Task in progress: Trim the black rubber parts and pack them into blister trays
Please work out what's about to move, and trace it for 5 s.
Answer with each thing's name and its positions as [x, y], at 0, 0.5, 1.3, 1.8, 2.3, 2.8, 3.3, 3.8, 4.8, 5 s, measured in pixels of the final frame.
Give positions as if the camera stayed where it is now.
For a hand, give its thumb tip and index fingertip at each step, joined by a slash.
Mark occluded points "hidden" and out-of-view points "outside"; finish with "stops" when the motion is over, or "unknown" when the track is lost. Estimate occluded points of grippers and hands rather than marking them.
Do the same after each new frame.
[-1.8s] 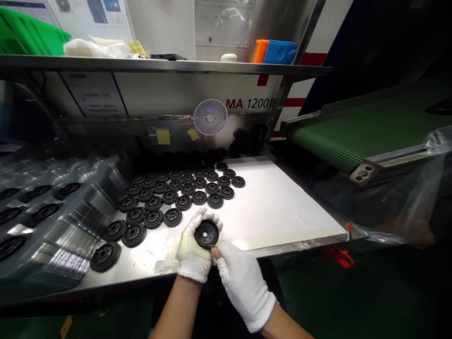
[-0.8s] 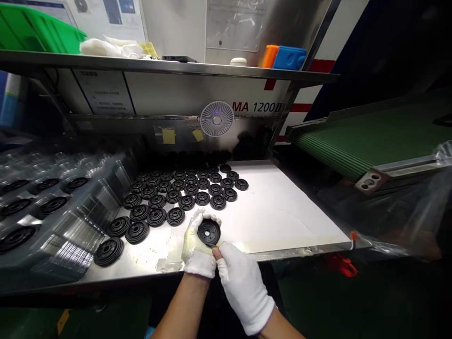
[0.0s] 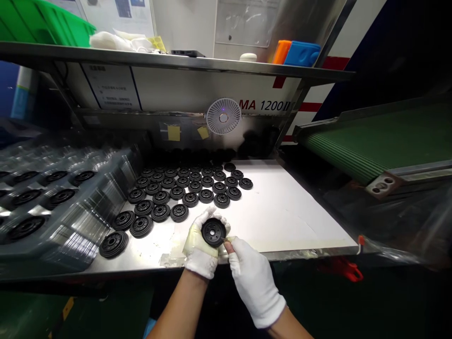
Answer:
black round rubber part: [213, 232] [213, 232] [208, 230] [208, 232] [207, 229] [213, 240] [225, 257] [222, 252] stops
utility knife: hidden hidden hidden [250, 256] [282, 280] [315, 274] [281, 252] [278, 255] [268, 248] [273, 252]
left hand: [211, 212]/[212, 209] [210, 212]/[210, 210] [206, 213]/[205, 211] [198, 213]/[205, 207] [200, 217]/[205, 214] [206, 220]/[219, 220] [217, 231]/[244, 262] [214, 232]/[228, 259] stops
right hand: [228, 245]/[228, 255] [226, 248]/[227, 259] [222, 250]/[224, 265] [259, 267]/[245, 242] [288, 262]/[276, 239] [269, 260]/[263, 255] [242, 250]/[245, 272] [238, 249]/[240, 264] [235, 244]/[239, 269] [237, 244]/[240, 269]

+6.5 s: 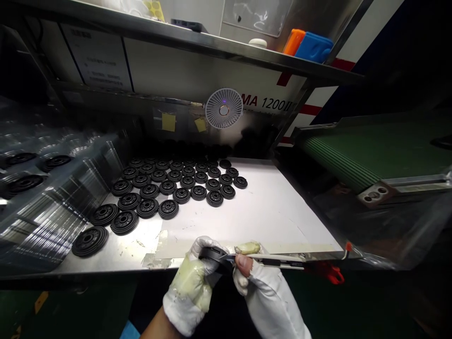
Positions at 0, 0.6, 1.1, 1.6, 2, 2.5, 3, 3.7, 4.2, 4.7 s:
black round rubber part: [216, 260] [216, 262] [219, 273] [224, 263] [228, 261] [210, 227] [203, 220] [194, 211] stops
utility knife: [265, 261] [265, 264] [263, 253] [276, 259] [279, 259] [288, 235] [243, 213] [249, 207] stops
left hand: [220, 262]/[214, 247] [222, 265]/[216, 250] [231, 266]/[231, 258] [234, 259]/[223, 247] [235, 264]/[223, 246] [218, 236]/[222, 222] [217, 221]/[218, 209] [236, 223]/[258, 219] [316, 273]/[332, 249] [254, 197]/[265, 201]
right hand: [240, 252]/[248, 275] [237, 257]/[246, 283] [241, 251]/[253, 287] [272, 256]/[262, 267] [259, 250]/[266, 276] [264, 224]/[261, 223] [263, 206]/[254, 201] [270, 220]/[258, 219] [300, 237]/[287, 230] [254, 195]/[249, 200]

